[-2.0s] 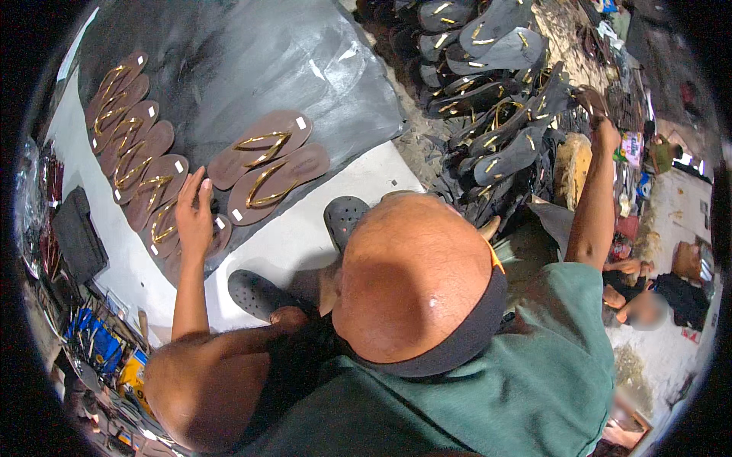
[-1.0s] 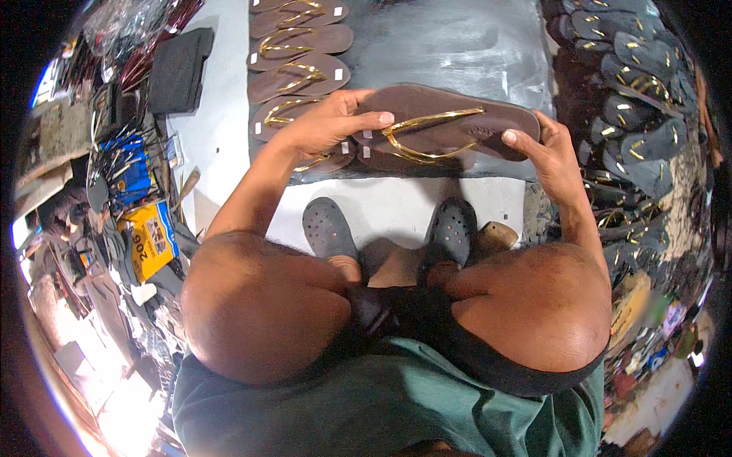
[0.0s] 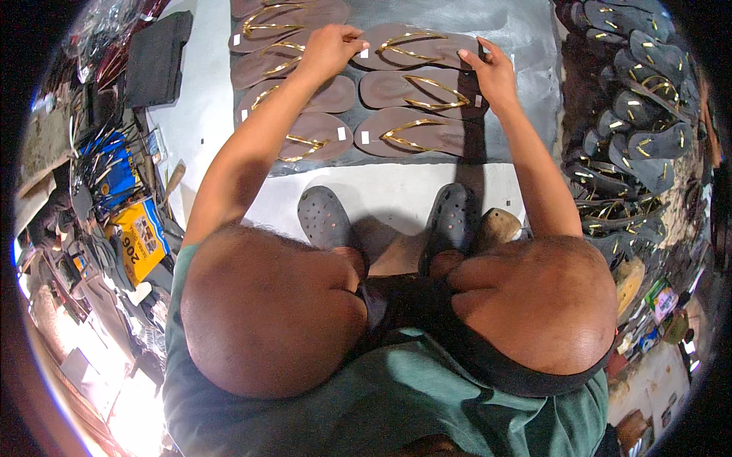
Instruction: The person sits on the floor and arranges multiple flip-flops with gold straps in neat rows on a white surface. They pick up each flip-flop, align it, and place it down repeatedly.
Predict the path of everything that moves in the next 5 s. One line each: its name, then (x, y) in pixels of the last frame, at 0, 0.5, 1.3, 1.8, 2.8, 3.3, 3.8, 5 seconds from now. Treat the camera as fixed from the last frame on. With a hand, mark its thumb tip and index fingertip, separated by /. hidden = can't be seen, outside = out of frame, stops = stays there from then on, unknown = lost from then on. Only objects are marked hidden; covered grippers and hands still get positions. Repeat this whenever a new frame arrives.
brown flip-flop with gold straps: hidden hidden hidden hidden hidden (438, 10) outside outside
left hand: (367, 45)/(358, 34) (358, 52)/(357, 46) (354, 79)/(353, 60) (357, 87)/(354, 68) (419, 30)/(434, 32) (383, 39)/(374, 17) (368, 2)/outside (341, 55)/(340, 32)
right hand: (461, 53)/(480, 40) (457, 62)/(473, 50) (659, 125)/(684, 171) (670, 124)/(693, 140) (639, 47)/(650, 44) (512, 9)/(500, 3) (473, 14)/(475, 7) (627, 127)/(641, 128)

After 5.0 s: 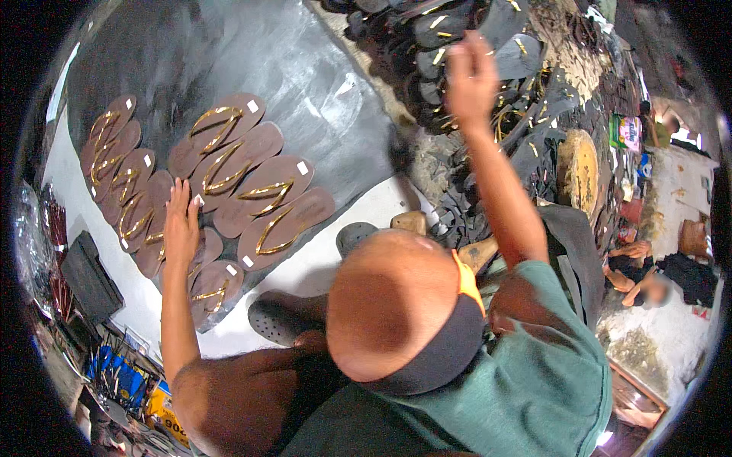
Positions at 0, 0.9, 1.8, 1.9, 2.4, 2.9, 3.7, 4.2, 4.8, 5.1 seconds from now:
brown flip-flop with gold straps: hidden (570, 98) (660, 49) (626, 10) outside outside (217, 110) (194, 94) (191, 97) (199, 103)
gray-soled brown flip-flop with gold straps: hidden hidden (598, 39) (523, 21) (150, 193) (196, 191) (206, 230) (186, 209) stops
left hand: (194, 201)/(183, 181) (161, 172)/(155, 148) (282, 92)/(289, 65) (288, 55)/(339, 39) (195, 185)/(203, 164) (248, 209)/(244, 189) (214, 270)/(208, 234) (157, 125)/(165, 123) (156, 124)/(168, 122) (166, 130)/(164, 132)
right hand: (453, 51)/(470, 38) (581, 115)/(579, 113) (674, 113)/(678, 92) (657, 83)/(647, 61) unknown

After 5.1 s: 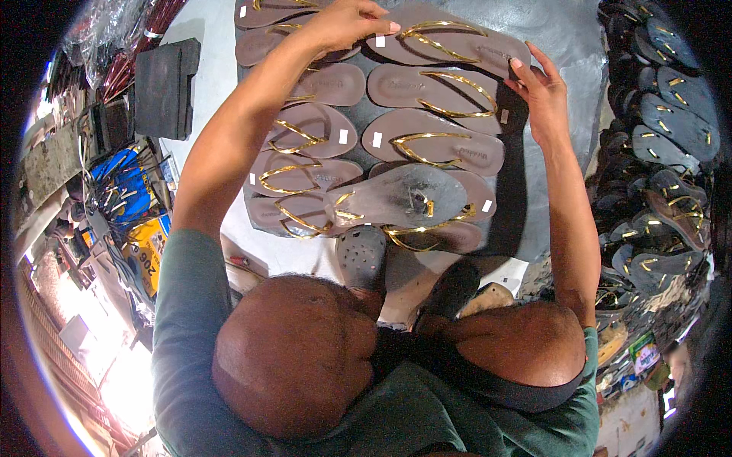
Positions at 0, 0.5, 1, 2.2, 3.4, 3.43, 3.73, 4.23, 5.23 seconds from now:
brown flip-flop with gold straps: hidden hidden hidden hidden (573, 351) (573, 353) (602, 375) (559, 276) (517, 206)
left hand: (390, 30)/(381, 26) (388, 27)/(377, 24) (383, 61)/(379, 41) (310, 81)/(308, 58) (545, 301)/(565, 282) (546, 308)/(566, 289) (584, 311)/(563, 300) (551, 205)/(548, 173) (523, 146)/(525, 120)
right hand: (516, 59)/(520, 47) (502, 63)/(513, 48) (504, 92)/(521, 74) (632, 290)/(639, 290) (601, 337)/(605, 341) (603, 339)/(607, 343) (603, 364)/(629, 362) (559, 283)/(564, 259) (495, 235)/(507, 222)

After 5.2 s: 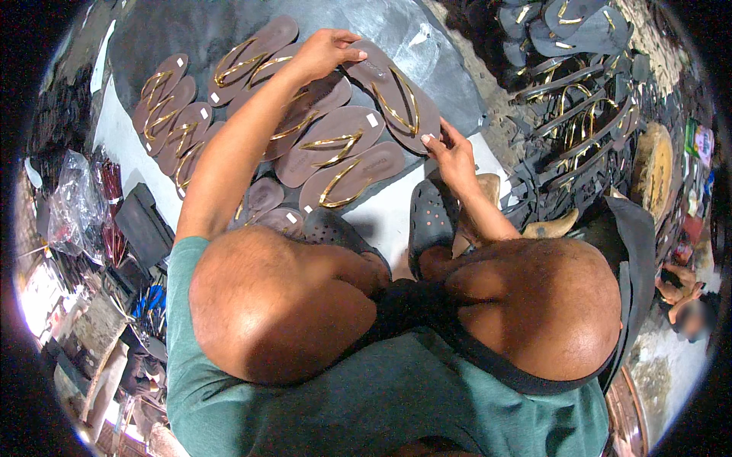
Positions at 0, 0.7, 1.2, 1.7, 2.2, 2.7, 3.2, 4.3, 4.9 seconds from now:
brown flip-flop with gold straps: hidden hidden hidden (618, 68) (672, 65) (433, 62) (428, 86) (424, 75) (424, 66)
left hand: (364, 57)/(357, 41) (363, 61)/(358, 47) (349, 77)/(347, 59) (326, 76)/(319, 57) (354, 60)/(348, 43) (406, 21)/(411, 25) (395, 37)/(388, 21) (390, 34)/(384, 24) (303, 73)/(293, 57)
right hand: (425, 139)/(433, 121) (422, 142)/(444, 129) (563, 65)/(575, 66) (618, 42)/(630, 59) (652, 60)/(651, 63) (465, 125)/(461, 104) (458, 131)/(469, 116) (460, 118)/(470, 111) (483, 106)/(486, 105)

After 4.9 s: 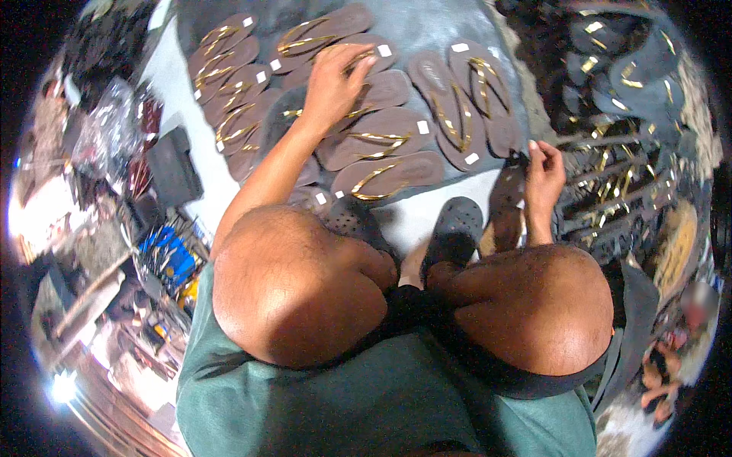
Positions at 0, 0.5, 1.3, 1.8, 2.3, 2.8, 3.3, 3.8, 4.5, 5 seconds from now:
gray-soled brown flip-flop with gold straps: (281, 120) (272, 95) hidden hidden hidden hidden hidden outside (215, 23) (218, 25)
left hand: (373, 65)/(367, 47) (263, 65)/(256, 61) unknown
right hand: (533, 144)/(537, 144) (320, 117)/(324, 46) unknown

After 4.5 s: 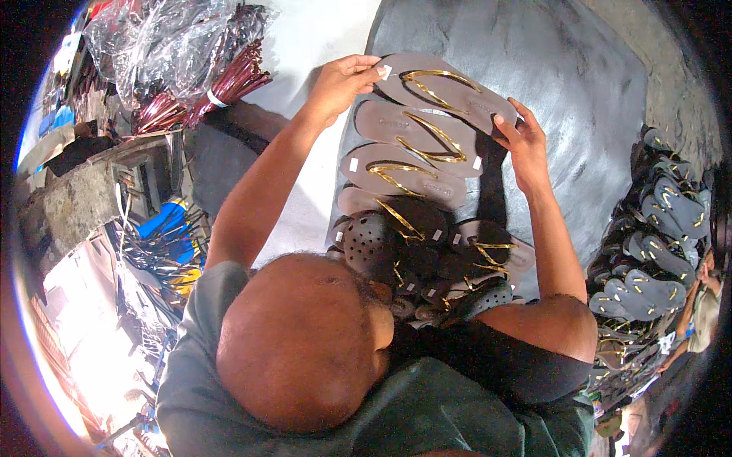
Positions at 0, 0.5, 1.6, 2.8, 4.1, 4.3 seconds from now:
brown flip-flop with gold straps: hidden hidden hidden (639, 254) (459, 47) (450, 53)
left hand: (384, 70)/(379, 62) (373, 71)/(372, 65) (356, 82)/(358, 75) (575, 209)/(563, 210) (389, 19)/(384, 20) (393, 26)/(388, 21)
right hand: (500, 117)/(508, 101) (490, 116)/(497, 101) (481, 114)/(507, 107) (661, 283)/(682, 282) (524, 71)/(520, 65) (513, 73)/(512, 67)

